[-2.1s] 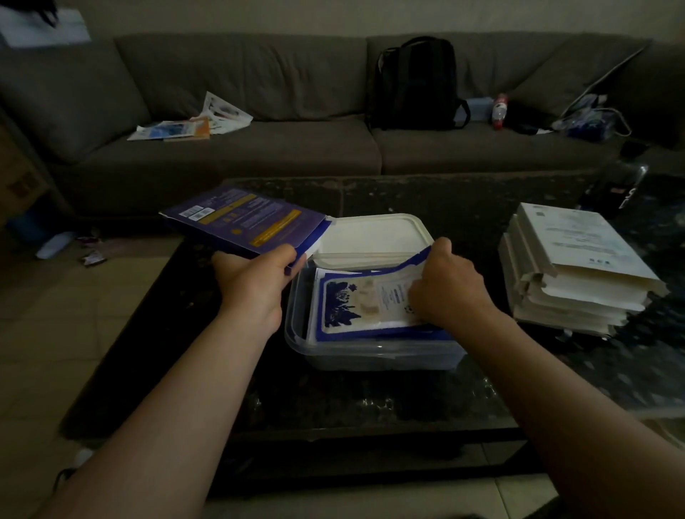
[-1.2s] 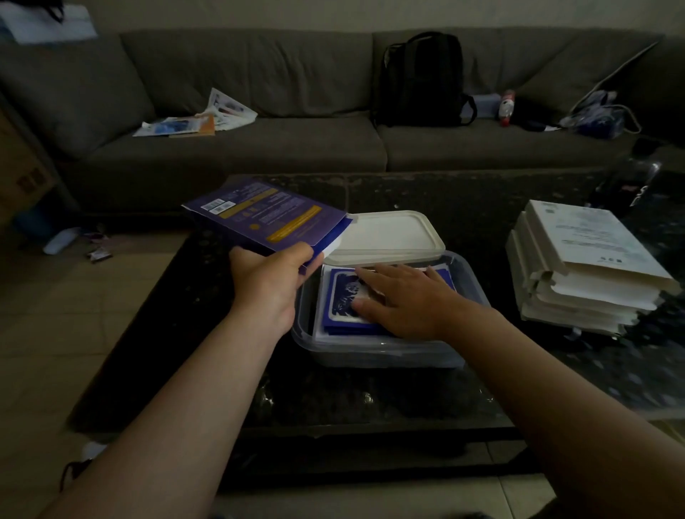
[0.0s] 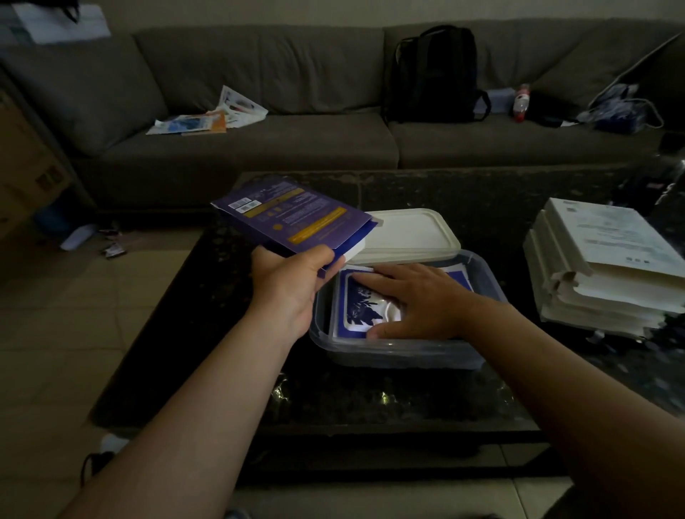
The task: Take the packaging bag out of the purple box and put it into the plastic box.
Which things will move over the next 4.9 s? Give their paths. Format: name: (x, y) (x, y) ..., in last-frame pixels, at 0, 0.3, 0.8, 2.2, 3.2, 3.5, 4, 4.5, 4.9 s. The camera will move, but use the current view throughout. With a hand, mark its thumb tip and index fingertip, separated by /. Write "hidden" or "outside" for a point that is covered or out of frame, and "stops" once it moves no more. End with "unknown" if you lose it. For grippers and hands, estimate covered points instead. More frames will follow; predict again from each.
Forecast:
purple cardboard box: (294, 217) (301, 218) (319, 215) (276, 215) (269, 210) (278, 209) (297, 214) (324, 208) (320, 211)
blue and silver packaging bag: hidden hidden (378, 243) (386, 233) (401, 300) stops
left hand: (332, 250)/(299, 228) (337, 251)/(305, 229) (357, 256)/(321, 232) (324, 248)/(292, 235) (318, 238)/(277, 223) (326, 239)/(286, 223) (338, 246)/(303, 227) (362, 246)/(336, 222) (355, 246)/(329, 226)
right hand: (367, 332)/(355, 269) (363, 326)/(357, 268) (371, 248)/(371, 257) (441, 224)/(432, 217) (406, 269)/(420, 242) (362, 312)/(356, 261) (361, 318)/(356, 270) (384, 240)/(377, 238) (375, 256)/(368, 230)

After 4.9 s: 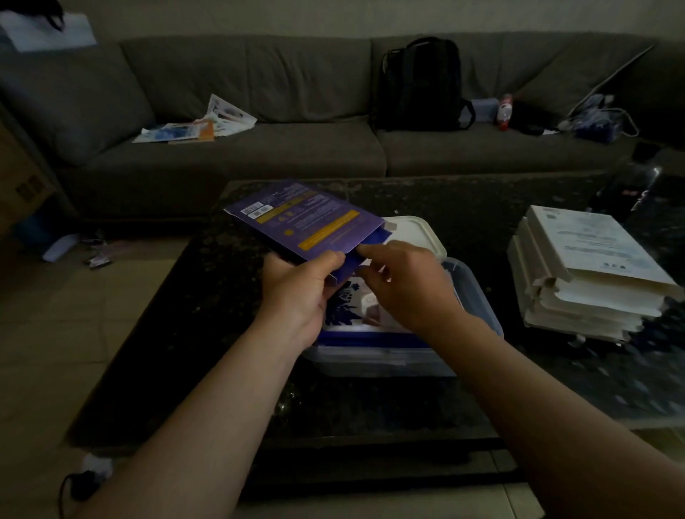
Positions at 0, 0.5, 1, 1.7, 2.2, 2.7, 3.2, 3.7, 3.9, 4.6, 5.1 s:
purple cardboard box: (305, 220) (267, 220) (245, 219) (243, 216) (255, 214) (262, 215) (300, 201) (533, 186) (607, 198) (608, 233) (599, 236)
blue and silver packaging bag: (364, 246) (357, 239) (389, 234) (390, 298) (388, 300) (388, 303) (385, 306) (390, 302) stops
left hand: (340, 255)/(314, 236) (315, 250)/(283, 236) (303, 242)/(268, 231) (300, 237)/(256, 225) (308, 241)/(267, 225) (312, 243)/(272, 225) (337, 223)/(311, 203) (542, 207)/(540, 202) (615, 210)/(611, 209) (598, 250)/(586, 243) (572, 212)/(534, 216)
right hand: (360, 265)/(353, 239) (396, 240)/(397, 233) (455, 216)/(454, 220) (435, 284)/(450, 267) (347, 310)/(339, 270) (346, 337)/(338, 275) (352, 304)/(357, 266) outside/(648, 193) outside outside/(679, 256) outside/(684, 218)

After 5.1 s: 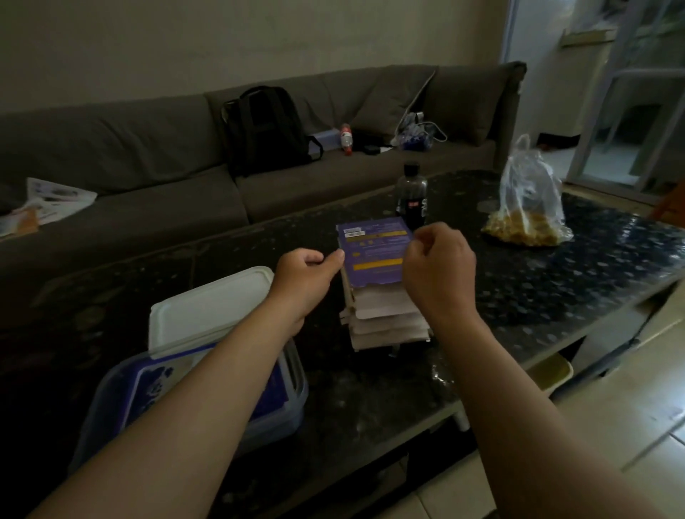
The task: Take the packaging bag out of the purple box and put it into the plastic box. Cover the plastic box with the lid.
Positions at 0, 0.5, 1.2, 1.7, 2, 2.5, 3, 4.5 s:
white plastic lid: (212, 308) (212, 308) (203, 307) (180, 284) (175, 292) (173, 335) (194, 391) (190, 394)
left hand: (341, 247)/(325, 253) (149, 261)/(157, 272) (138, 307)/(140, 314) (91, 300)/(103, 302) (53, 325)/(68, 322) (43, 369)/(50, 355) (91, 407)/(97, 383) (205, 399)/(188, 350)
right hand: (417, 238)/(414, 232) (252, 259)/(251, 268) (271, 265)/(279, 279) (273, 249)/(259, 271) (280, 251)/(267, 283) (280, 290)/(266, 297) (278, 345)/(278, 343) (206, 388)/(221, 334)

